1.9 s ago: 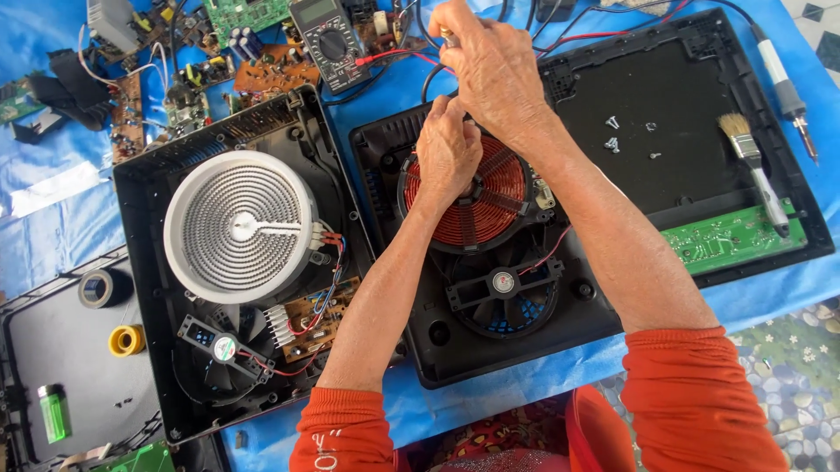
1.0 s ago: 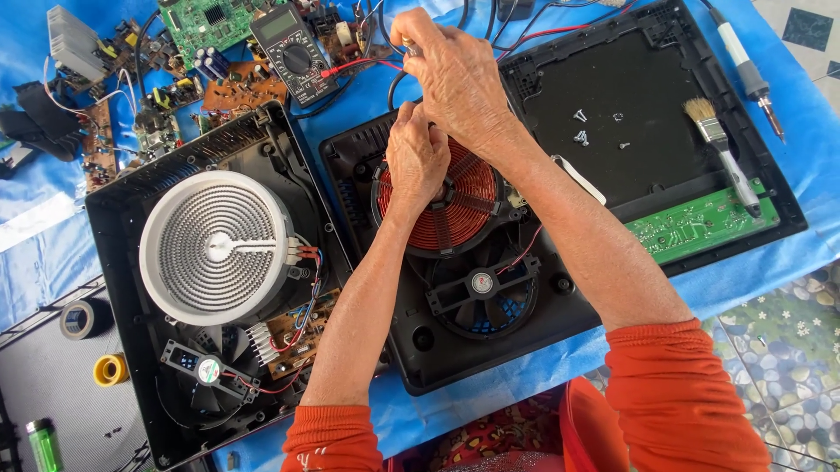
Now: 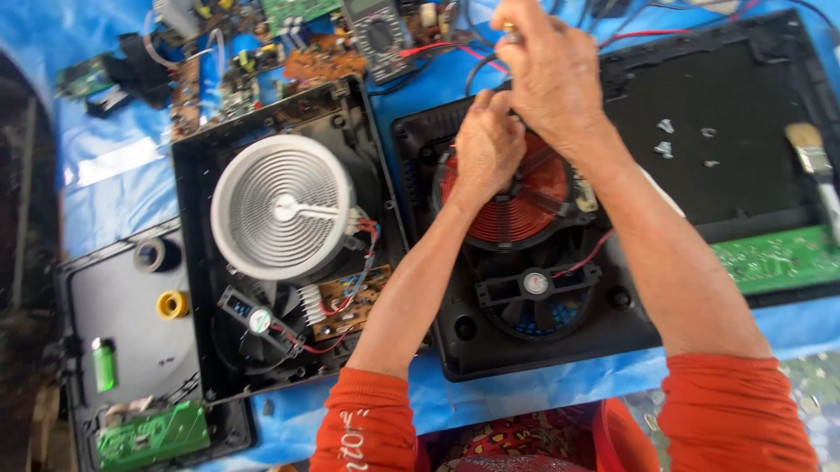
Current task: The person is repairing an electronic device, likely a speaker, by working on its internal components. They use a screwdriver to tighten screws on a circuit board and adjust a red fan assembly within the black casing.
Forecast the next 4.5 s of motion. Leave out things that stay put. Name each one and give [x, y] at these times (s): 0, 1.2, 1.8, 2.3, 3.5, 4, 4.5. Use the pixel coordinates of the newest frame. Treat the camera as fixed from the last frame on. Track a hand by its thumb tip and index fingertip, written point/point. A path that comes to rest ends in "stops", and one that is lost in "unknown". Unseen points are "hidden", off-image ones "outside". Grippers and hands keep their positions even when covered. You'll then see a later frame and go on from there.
screwdriver with brass cap: [509, 42] [519, 66] [518, 64] [518, 64] [506, 86] hidden hidden
left hand: [507, 125]/[518, 100] [503, 126]/[511, 98] [503, 126]/[511, 97] [506, 125]/[515, 100] [477, 137]/[484, 113] [436, 209]/[447, 182] [430, 215]/[438, 194]
right hand: [503, 46]/[503, 22] [508, 50]/[510, 31] [508, 51]/[508, 31] [510, 52]/[510, 32] [518, 56]/[528, 70] unknown

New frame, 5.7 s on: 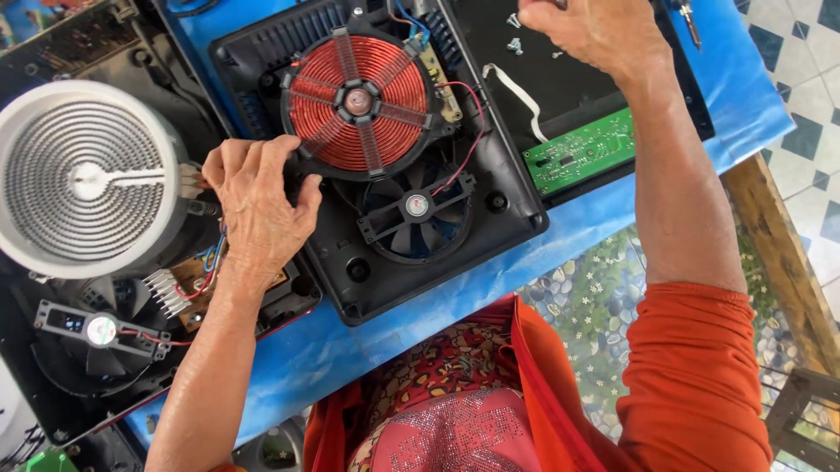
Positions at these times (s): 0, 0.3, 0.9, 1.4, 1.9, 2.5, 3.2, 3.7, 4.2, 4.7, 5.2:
screwdriver with brass cap: hidden [597, 28] [583, 31] [564, 16] [570, 22] [586, 32] [585, 47] [563, 35] [556, 38] [556, 40] [558, 45]
right hand: [529, 11]/[535, 9] [577, 38]/[579, 30] [545, 22]/[535, 18] [522, 16]/[513, 16] [536, 24]/[514, 32] [541, 34]/[531, 33] [541, 49]/[534, 48] [512, 42]/[512, 40] [513, 41]/[511, 33] [513, 38]/[517, 30] [519, 36]/[518, 27]

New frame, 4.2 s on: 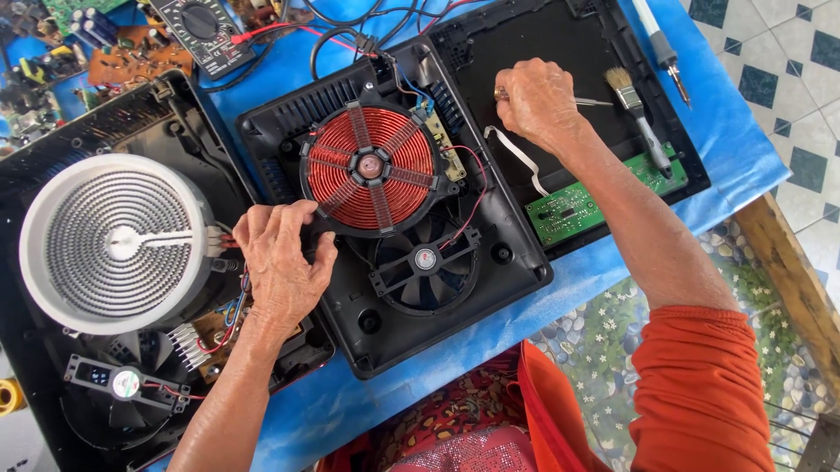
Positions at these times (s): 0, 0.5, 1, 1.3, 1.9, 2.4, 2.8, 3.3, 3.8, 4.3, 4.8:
screwdriver with brass cap: [549, 98] [548, 100] [551, 105] [554, 102] [411, 171] [338, 190] [346, 224] [348, 284] [446, 208] [462, 204] [466, 201]
small silver screw: hidden hidden hidden hidden [382, 187] [289, 230] [288, 234] hidden hidden hidden hidden
left hand: [324, 235]/[315, 207] [324, 236]/[315, 206] [322, 239]/[311, 211] [320, 240]/[309, 212] [301, 225]/[286, 203] [306, 224]/[283, 214] [310, 231]/[284, 233] [312, 273]/[312, 268] [310, 251]/[295, 241] [316, 240]/[308, 240] [322, 245]/[315, 250]
right hand: [509, 101]/[507, 94] [509, 99]/[513, 91] [514, 97]/[513, 89] [514, 95]/[511, 89] [391, 183]/[386, 170] [309, 227]/[302, 213] [290, 238]/[281, 230] [304, 272]/[299, 272] [428, 205]/[426, 202] [432, 214]/[433, 216] [435, 212]/[437, 215]

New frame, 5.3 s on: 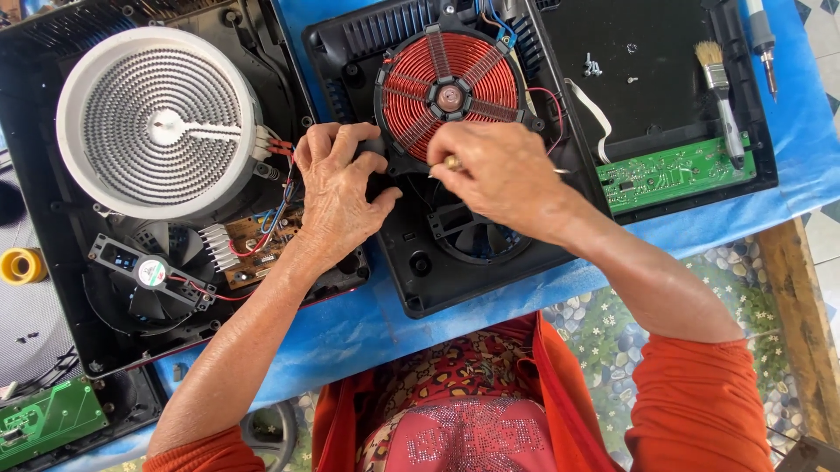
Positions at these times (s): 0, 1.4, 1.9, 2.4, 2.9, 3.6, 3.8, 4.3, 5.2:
screwdriver with brass cap: [479, 165] [445, 153] [448, 164] [452, 163] [443, 173] [405, 161] [400, 159] stops
black cooker casing with copper coil: [466, 149] [430, 162] stops
left hand: [401, 187]/[385, 170] [378, 164]/[390, 175] [382, 171]/[386, 181] [379, 178]/[381, 190] [372, 184]/[370, 195] [365, 219]/[362, 193] [349, 218]/[358, 197] [347, 221]/[358, 204] [346, 218]/[357, 197]
right hand: [437, 169]/[443, 163] [397, 162]/[403, 167] [401, 180]/[408, 170] [404, 174]/[406, 174] [380, 179]/[384, 191] [355, 187]/[369, 183] [350, 192]/[363, 188] [355, 201]/[358, 195] [350, 200]/[361, 180]

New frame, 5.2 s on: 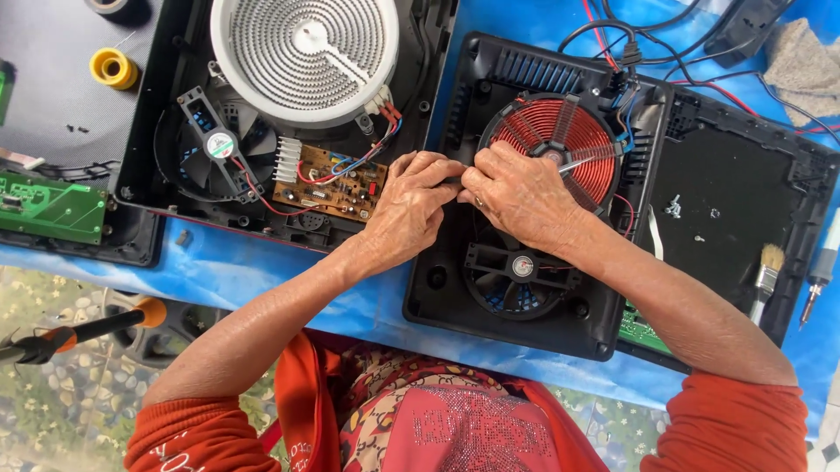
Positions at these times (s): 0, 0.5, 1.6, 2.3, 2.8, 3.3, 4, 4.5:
screwdriver with brass cap: [525, 184] [528, 193] [537, 175] [534, 193] [542, 199] [555, 203] [585, 219] [578, 209]
left hand: [442, 201]/[463, 190] [441, 200]/[466, 190] [451, 194]/[473, 186] [450, 207]/[467, 198] [460, 213]/[473, 203] [460, 214]/[486, 200] [468, 218]/[498, 196] [470, 215]/[499, 197]
right hand: [463, 190]/[481, 180] [470, 190]/[482, 183] [471, 182]/[487, 182] [475, 192]/[493, 184] [499, 205]/[486, 186] [493, 194]/[501, 188] [543, 229]/[561, 216] [539, 217]/[555, 205]

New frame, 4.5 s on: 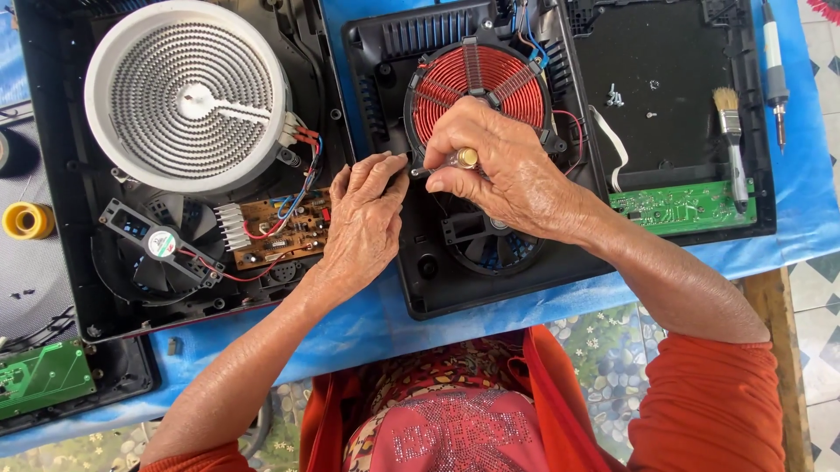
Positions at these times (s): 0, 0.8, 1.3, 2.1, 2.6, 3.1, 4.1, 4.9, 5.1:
screwdriver with brass cap: [458, 160] [422, 158] [423, 156] [425, 152] [409, 173] [395, 192] hidden hidden hidden
left hand: [390, 209]/[407, 180] [387, 213]/[412, 177] [395, 213]/[414, 176] [406, 207]/[415, 171] [407, 208]/[413, 171] [408, 207]/[413, 186] [406, 212]/[414, 178] [401, 220]/[413, 178] [402, 220]/[412, 177]
right hand: [428, 186]/[436, 167] [412, 162]/[385, 141] [415, 162]/[377, 122] [416, 161]/[397, 126] [402, 151]/[362, 109] [377, 194]/[377, 172] [386, 163]/[365, 148] [382, 157]/[364, 133] [392, 132]/[368, 107]

